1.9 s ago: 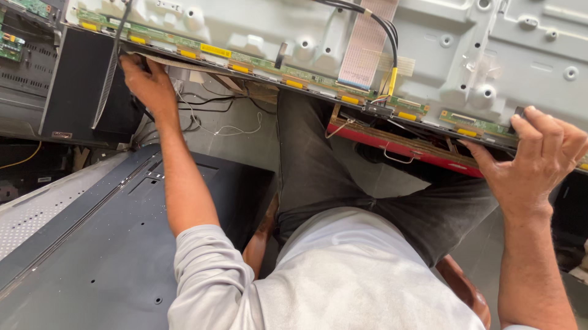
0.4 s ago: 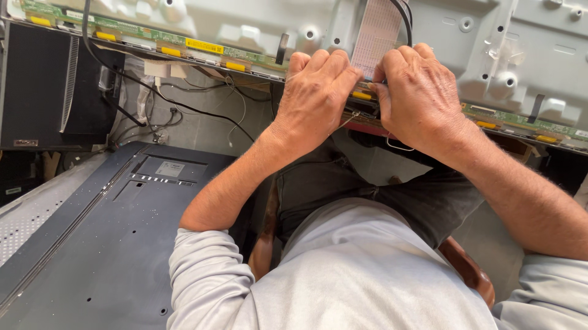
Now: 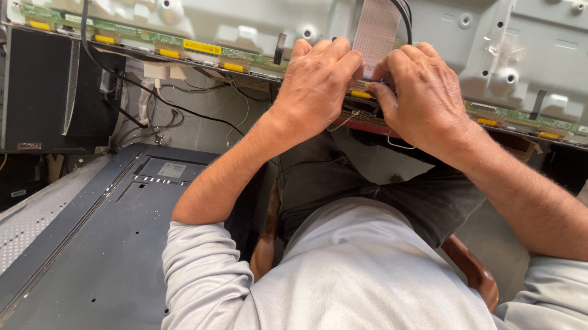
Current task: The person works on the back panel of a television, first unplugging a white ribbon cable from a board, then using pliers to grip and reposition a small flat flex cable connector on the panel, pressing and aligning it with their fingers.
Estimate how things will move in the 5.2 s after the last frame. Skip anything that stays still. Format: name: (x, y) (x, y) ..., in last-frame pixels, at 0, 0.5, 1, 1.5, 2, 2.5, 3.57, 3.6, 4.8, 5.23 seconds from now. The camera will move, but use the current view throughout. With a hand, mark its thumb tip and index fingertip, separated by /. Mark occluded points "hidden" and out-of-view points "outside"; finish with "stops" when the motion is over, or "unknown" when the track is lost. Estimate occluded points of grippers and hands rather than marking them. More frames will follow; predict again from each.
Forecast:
white ribbon cable: (375, 41) (374, 38) (371, 42) (372, 45) (378, 36) outside outside outside outside (376, 31)
left hand: (346, 78)/(353, 77) (340, 80)/(353, 75) (346, 78)/(338, 79) (349, 83)/(349, 72) (361, 71)/(362, 56) outside outside outside outside (361, 42)/(378, 21)
right hand: (376, 88)/(384, 77) (377, 88)/(382, 78) (391, 81)/(396, 81) (388, 91)/(389, 74) (393, 86)/(398, 76) (416, 17)/(415, 24) outside/(425, 20) outside/(424, 20) outside (392, 50)/(396, 47)

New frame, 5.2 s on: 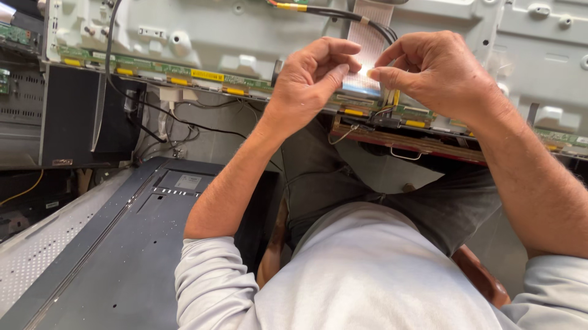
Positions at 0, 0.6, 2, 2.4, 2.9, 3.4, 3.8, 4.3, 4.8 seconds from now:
white ribbon cable: (367, 53) (367, 66) (363, 70) (363, 70) (362, 67) (366, 80) (361, 81) (359, 83) (359, 87)
left hand: (347, 68)/(361, 49) (348, 72)/(369, 47) (349, 81)/(359, 43) (348, 84)/(358, 43) (348, 90)/(342, 51) (347, 95)/(332, 61) (339, 116)/(337, 100) stops
right hand: (376, 74)/(381, 70) (375, 85)/(382, 86) (375, 86)/(384, 85) (380, 83)/(375, 45) (354, 83)/(343, 46) (356, 87)/(352, 66) (353, 85)/(353, 66) (356, 85)/(357, 71) (354, 87)/(353, 73)

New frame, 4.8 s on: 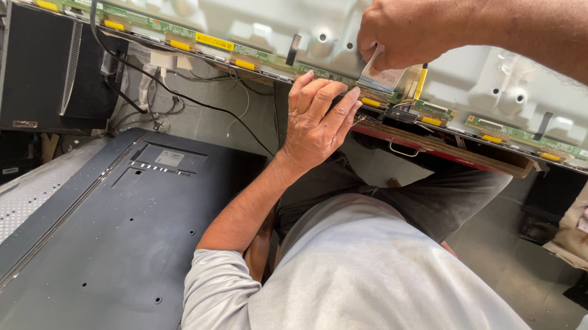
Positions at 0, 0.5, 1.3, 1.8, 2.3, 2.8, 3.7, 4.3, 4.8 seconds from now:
white ribbon cable: (380, 75) (381, 76) (379, 79) (377, 85) (388, 55) stops
left hand: (356, 106)/(358, 89) (358, 108)/(357, 89) (358, 108)/(361, 87) (358, 72)/(350, 71) (364, 73)/(357, 72) (361, 78)/(352, 77) (362, 88)/(360, 76) stops
right hand: (376, 75)/(376, 59) (376, 75)/(376, 61) (372, 75)/(378, 65) (366, 79)/(376, 66) (412, 77)/(419, 75) (404, 61)/(401, 53) (402, 56)/(401, 47) (404, 94)/(401, 86) (404, 94)/(400, 88)

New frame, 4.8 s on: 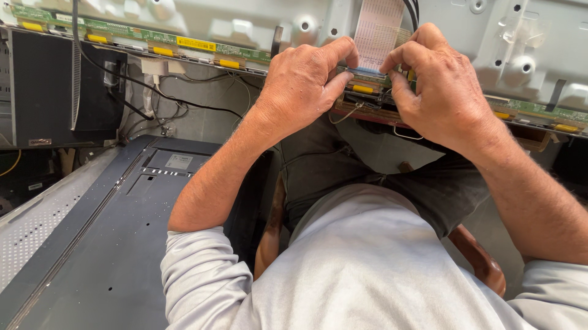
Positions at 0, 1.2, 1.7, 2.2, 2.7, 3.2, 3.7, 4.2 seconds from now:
wooden drawer with red front: (397, 117) (397, 117) (397, 117) (458, 129) (455, 131) (452, 135) stops
left hand: (351, 74)/(348, 64) (355, 71)/(350, 67) (365, 60)/(358, 55) (414, 142)/(421, 123) (415, 138)/(424, 116) (410, 148)/(420, 126) stops
right hand: (396, 77)/(391, 71) (388, 80)/(391, 72) (414, 66)/(413, 60) (490, 140)/(491, 135) (450, 93)/(454, 74) (435, 88)/(438, 77) (478, 79)/(460, 62) (465, 82)/(462, 60)

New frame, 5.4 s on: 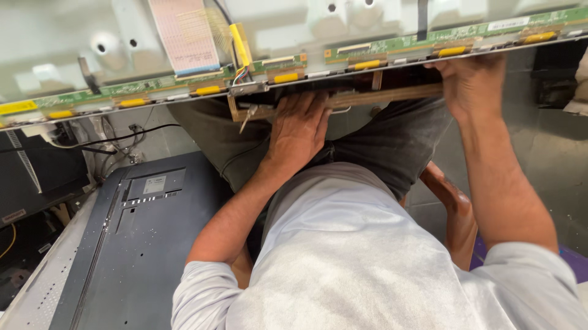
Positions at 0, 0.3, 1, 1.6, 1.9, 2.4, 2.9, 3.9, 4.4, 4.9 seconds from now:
wooden drawer with red front: (342, 96) (356, 98) stops
orange flat flex cable: (377, 80) (379, 86) (414, 165) outside outside outside outside outside outside outside
small metal tool: hidden (442, 66) (438, 133) (379, 176) (440, 131) outside outside outside outside outside
left hand: (327, 112)/(326, 94) (326, 103)/(362, 79) (393, 148)/(417, 137) outside outside outside outside outside outside outside
right hand: (438, 48)/(456, 22) (461, 48)/(463, 39) (445, 127)/(440, 104) (385, 182)/(372, 173) (450, 137)/(445, 132) outside outside outside outside outside

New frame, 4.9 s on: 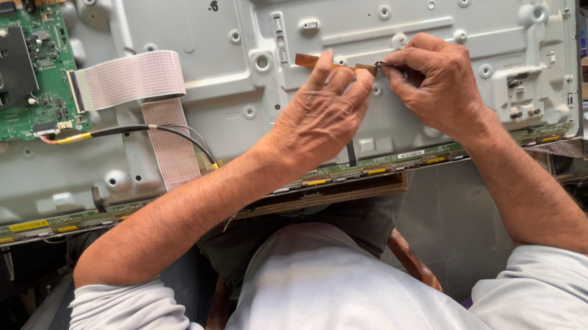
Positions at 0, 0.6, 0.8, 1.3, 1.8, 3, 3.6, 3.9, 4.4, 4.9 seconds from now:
left hand: (342, 110)/(363, 84) (365, 138)/(365, 86) (363, 139)/(364, 85) (359, 141)/(363, 87) (361, 140)/(365, 86) (358, 139)/(363, 85) (357, 141)/(363, 90) (357, 141)/(364, 89) (354, 141)/(362, 91) (352, 141)/(361, 92)
right hand: (389, 69)/(386, 62) (389, 64)/(390, 62) (390, 67)/(391, 64) (390, 68)/(389, 65) (390, 65)/(388, 63) (389, 67)/(395, 69) stops

